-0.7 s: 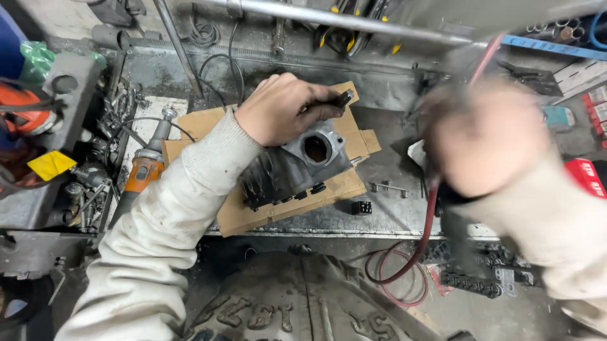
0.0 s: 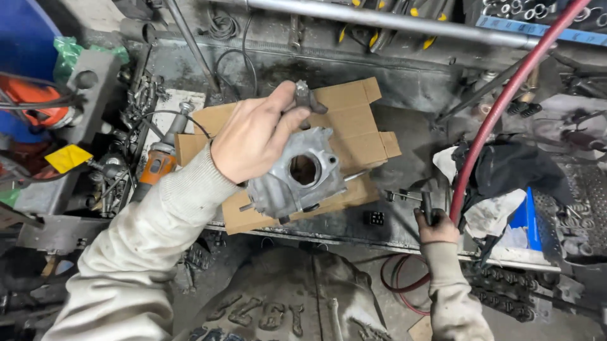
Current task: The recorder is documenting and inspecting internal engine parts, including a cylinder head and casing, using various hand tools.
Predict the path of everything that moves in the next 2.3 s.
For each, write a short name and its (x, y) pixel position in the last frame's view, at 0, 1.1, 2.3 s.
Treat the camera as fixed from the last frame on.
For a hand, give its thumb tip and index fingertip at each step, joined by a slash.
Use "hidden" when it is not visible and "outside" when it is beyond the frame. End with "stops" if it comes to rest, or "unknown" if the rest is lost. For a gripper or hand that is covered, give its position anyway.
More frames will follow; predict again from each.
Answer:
aluminum cylinder head: (296, 175) (300, 186) (293, 196)
dark metal T-shaped support stand: (432, 203) (412, 177) (412, 177)
dark metal T-shaped support stand: (304, 99) (320, 180) (450, 165)
left hand: (303, 115)/(294, 91) (312, 188)/(319, 153) (299, 151)/(298, 142)
right hand: (417, 211)/(430, 216) (326, 189)/(312, 170) (468, 165)/(457, 164)

